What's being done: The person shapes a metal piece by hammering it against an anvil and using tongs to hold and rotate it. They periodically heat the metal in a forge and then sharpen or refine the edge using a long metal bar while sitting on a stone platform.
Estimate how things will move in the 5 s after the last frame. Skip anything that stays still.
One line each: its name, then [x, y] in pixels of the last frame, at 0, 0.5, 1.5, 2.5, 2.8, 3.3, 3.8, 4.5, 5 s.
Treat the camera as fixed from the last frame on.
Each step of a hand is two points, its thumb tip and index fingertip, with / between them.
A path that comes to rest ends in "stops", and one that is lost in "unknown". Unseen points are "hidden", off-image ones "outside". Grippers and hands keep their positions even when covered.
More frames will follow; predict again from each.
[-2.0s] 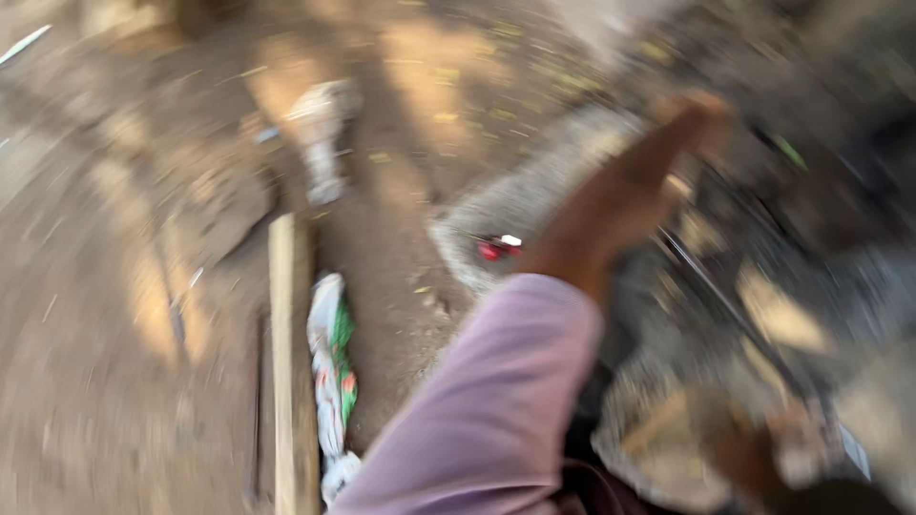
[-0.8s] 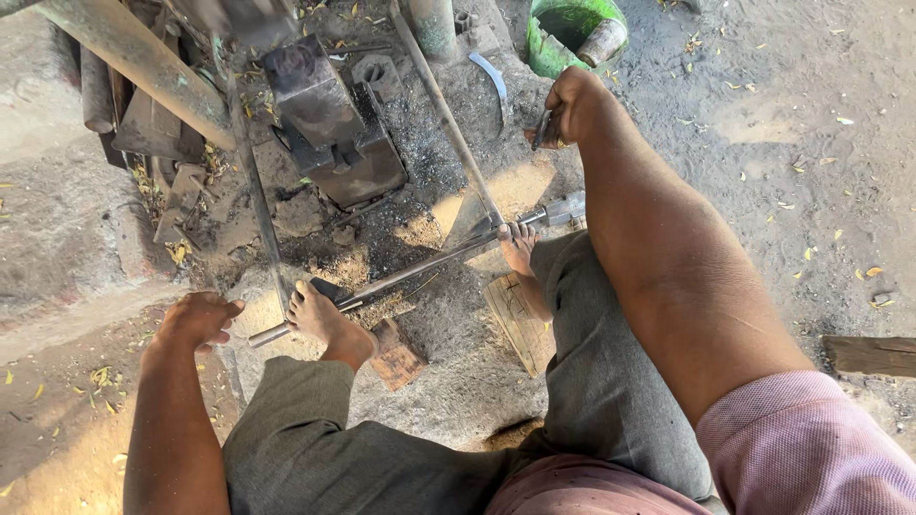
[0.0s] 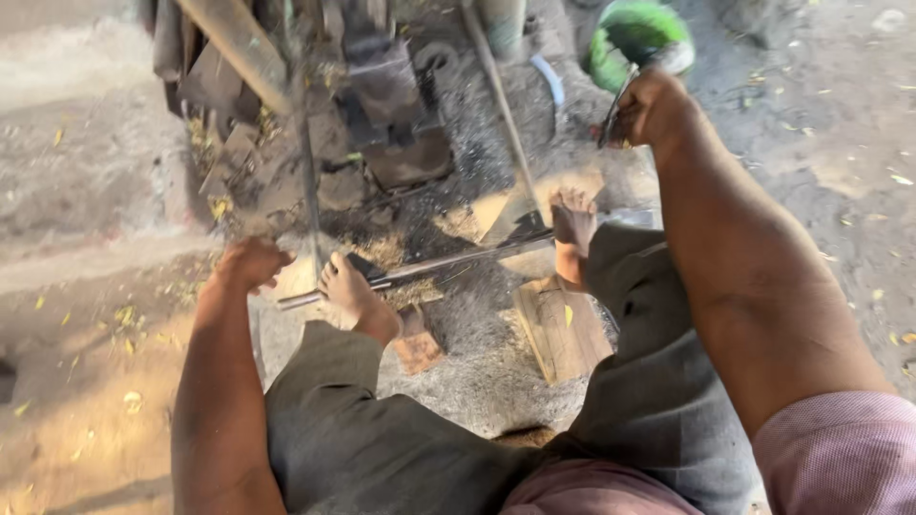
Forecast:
long metal tongs: [617, 109] [612, 82] [581, 102] [636, 52] [593, 93] [560, 103] [548, 108] [599, 153] [455, 96]
red-hot curved metal blade: hidden hidden hidden hidden [598, 44] hidden hidden [544, 80] hidden
left hand: [289, 259]/[278, 271] [274, 317]/[256, 324] [344, 303]/[332, 298] [352, 307]/[339, 304] [354, 313]/[343, 311] [333, 333]/[324, 340] [327, 338]/[318, 347] [358, 321]/[350, 313] [359, 323]/[351, 328]
right hand: [622, 102]/[613, 110] [612, 94]/[606, 97] [593, 86]/[592, 93] [617, 80]/[618, 71] [584, 126]/[582, 118] [562, 115]/[558, 114] [548, 89]/[547, 95] [608, 178]/[607, 173] [468, 128]/[460, 121]

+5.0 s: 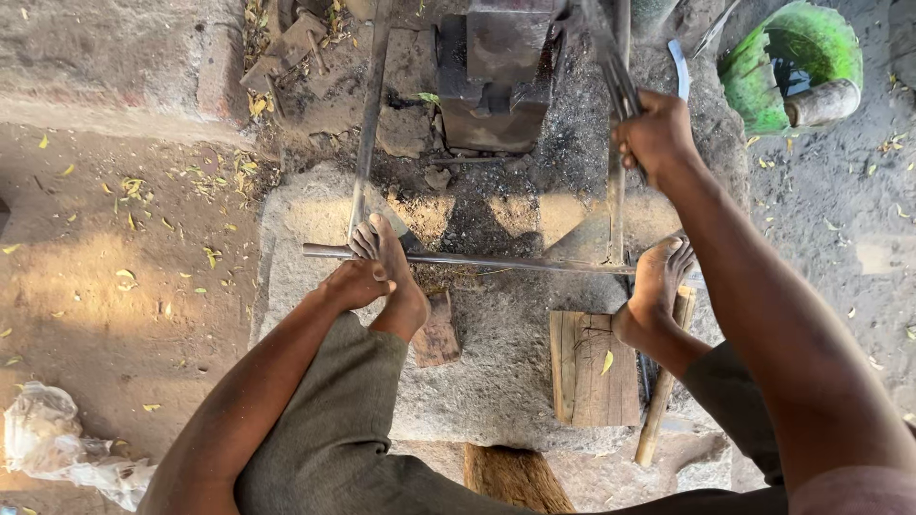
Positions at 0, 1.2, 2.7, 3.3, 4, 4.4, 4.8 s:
long metal tongs: [620, 83] [581, 122] [571, 129] [563, 121] [567, 99] [555, 100] [552, 95]
red-hot curved metal blade: hidden [513, 26] [549, 16] [569, 26] [579, 6] [575, 10] [571, 13]
left hand: [391, 287]/[380, 286] [396, 278]/[381, 271] [397, 267]/[385, 260] [394, 262]/[379, 257] [491, 193]/[464, 198] [570, 143]/[561, 164] [562, 139]/[559, 157]
right hand: [616, 129]/[610, 116] [590, 173]/[590, 143] [561, 186]/[570, 163] [551, 178]/[557, 160] [553, 164]/[547, 146] [547, 159]/[541, 162] [538, 158]/[534, 158]

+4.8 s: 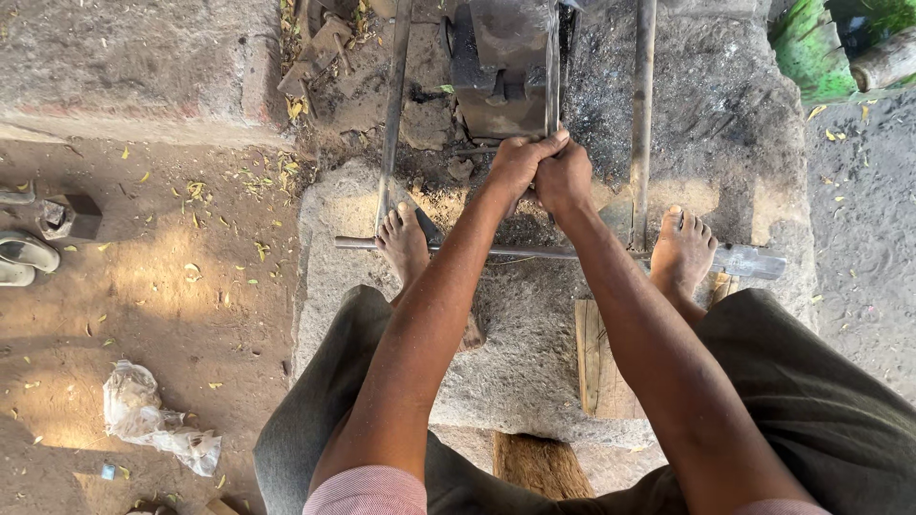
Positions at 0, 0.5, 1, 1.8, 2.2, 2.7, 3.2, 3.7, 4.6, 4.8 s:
long metal tongs: [554, 89] [569, 103] [596, 130] [572, 112] [569, 91] [576, 92] [588, 92] [621, 152] [622, 140] [608, 131]
red-hot curved metal blade: [568, 4] [562, 9] [556, 14] [523, 0] outside [561, 3] outside [570, 9] [555, 32] [528, 27]
reddish brick piece: [472, 332] [472, 332] [458, 335] [455, 359] hidden hidden hidden hidden hidden hidden
left hand: [561, 133]/[563, 151] [503, 268]/[486, 266] [488, 297]/[443, 298] [543, 182]/[513, 183] [601, 135]/[578, 168] [596, 131]/[593, 155] [604, 145]/[592, 166] [635, 161]/[628, 185] [659, 195]/[635, 212] [644, 174]/[626, 207]
right hand: [541, 152]/[540, 153] [553, 161]/[557, 148] [592, 200]/[600, 172] [569, 178]/[570, 171] [571, 163]/[570, 169] [572, 157]/[574, 162] [584, 167]/[590, 179] [609, 187]/[609, 204] [628, 224]/[628, 238] [618, 207]/[619, 218]

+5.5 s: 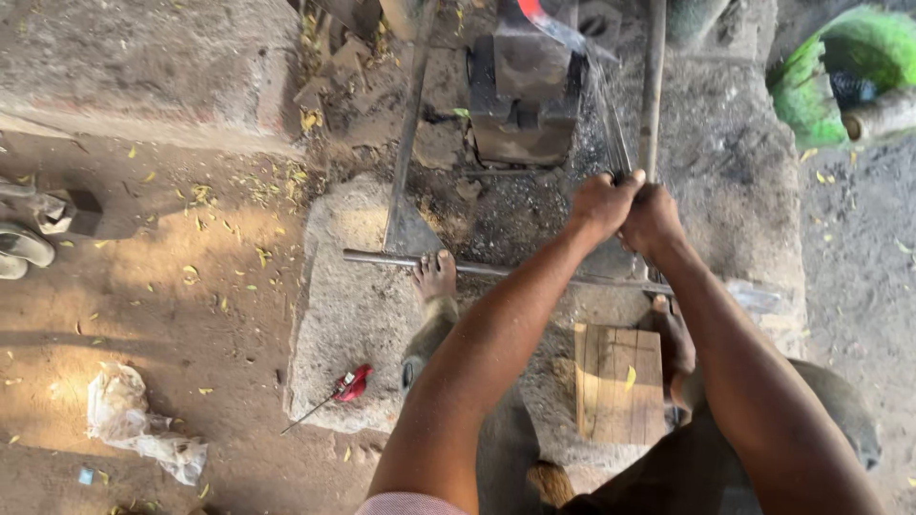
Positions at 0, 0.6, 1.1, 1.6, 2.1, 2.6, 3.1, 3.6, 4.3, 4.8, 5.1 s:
long metal tongs: [613, 132] [607, 129] [616, 128] [630, 137] [642, 141] [650, 153] [663, 176] [652, 169] [616, 133] [593, 116] [583, 104]
red-hot curved metal blade: [557, 30] [554, 31] [552, 39] [559, 45] [568, 50] [566, 63] [581, 74] [595, 67] [593, 46] [594, 35] [600, 36]
left hand: [642, 172]/[623, 191] [637, 166]/[623, 189] [655, 168]/[642, 194] [670, 171]/[659, 197] [682, 176]/[671, 202] [697, 188]/[651, 174] [708, 213]/[694, 250] [689, 211]/[672, 226] [633, 180]/[619, 205] [598, 164]/[585, 188] [588, 151]/[570, 170]
right hand: [612, 207]/[620, 213] [609, 204]/[618, 211] [630, 203]/[635, 216] [641, 205]/[647, 218] [655, 210]/[662, 223] [668, 226]/[671, 229] [690, 263]/[698, 270] [651, 249]/[656, 254] [599, 208]/[600, 218] [560, 187]/[567, 188] [549, 169]/[559, 170]

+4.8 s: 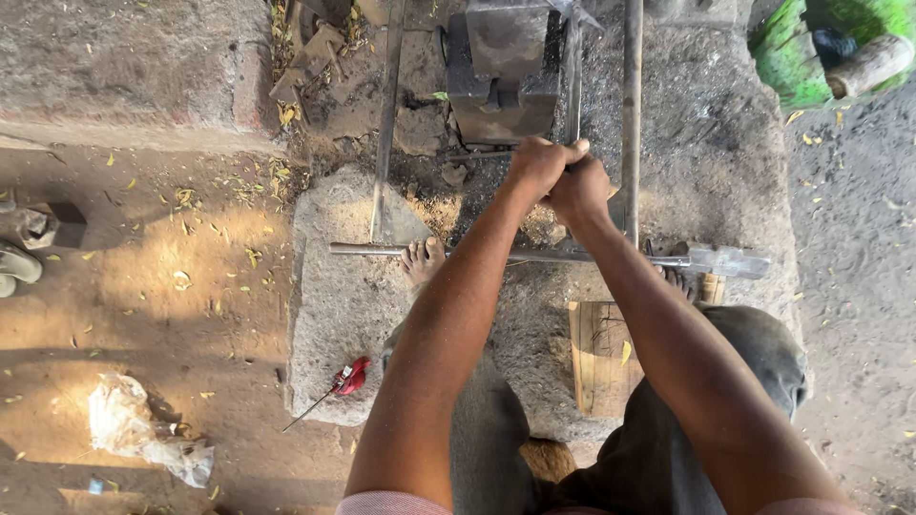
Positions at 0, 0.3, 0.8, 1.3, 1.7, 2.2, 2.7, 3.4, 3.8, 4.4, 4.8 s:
long metal tongs: [574, 93] [563, 81] [568, 78] [606, 89] [633, 106] [653, 124] [670, 148] [617, 122] [609, 113] [606, 115] [623, 124]
red-hot curved metal blade: [570, 7] [576, 8] hidden hidden hidden [610, 33] [587, 44] [587, 38] hidden hidden hidden
left hand: [582, 144]/[570, 169] [572, 130]/[555, 151] [578, 126]/[565, 158] [627, 133]/[608, 163] [664, 147]/[645, 176] [699, 166]/[648, 145] [718, 190]/[690, 221] [649, 163]/[633, 188] [643, 150]/[622, 177] [641, 145]/[627, 183] [665, 156]/[647, 186]
right hand: [545, 170]/[553, 170] [532, 152]/[543, 151] [546, 155]/[554, 152] [591, 153]/[596, 151] [626, 191]/[649, 189] [660, 204]/[664, 206] [687, 229]/[688, 240] [621, 203]/[630, 205] [610, 188]/[622, 189] [613, 183]/[623, 186] [634, 197]/[642, 202]

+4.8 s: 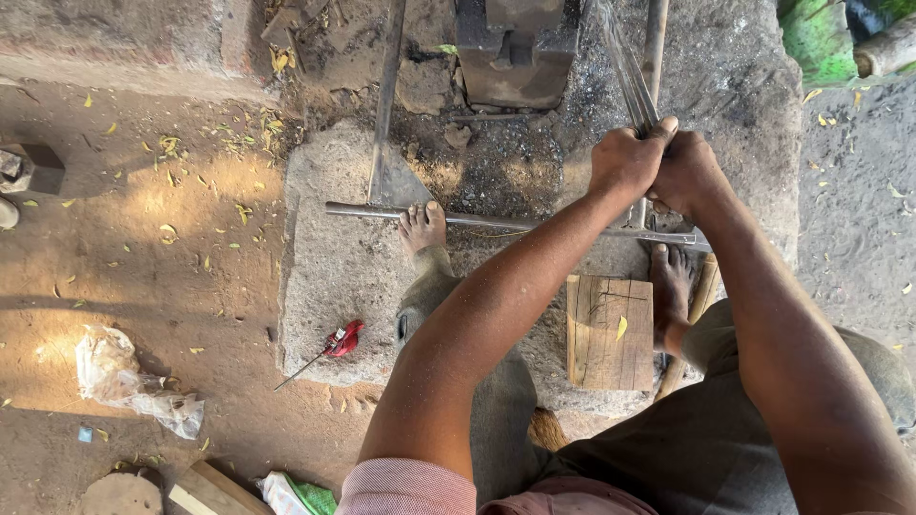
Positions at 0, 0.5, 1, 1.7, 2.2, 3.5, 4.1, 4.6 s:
long metal tongs: [633, 86] [647, 102] [637, 113] [623, 90] [614, 88] [625, 77] [651, 96] [681, 129]
left hand: [673, 121]/[652, 154] [695, 141]/[673, 175] [682, 151]/[657, 178] [659, 132]/[643, 162] [645, 125]/[628, 155] [642, 119]/[624, 143] [676, 143]/[658, 170] [717, 177]/[693, 211]
right hand: [638, 165]/[646, 170] [658, 187]/[669, 191] [643, 191]/[647, 198] [624, 170]/[628, 179] [606, 167]/[613, 168] [602, 147]/[604, 155] [630, 180]/[640, 189] [677, 215]/[680, 227]

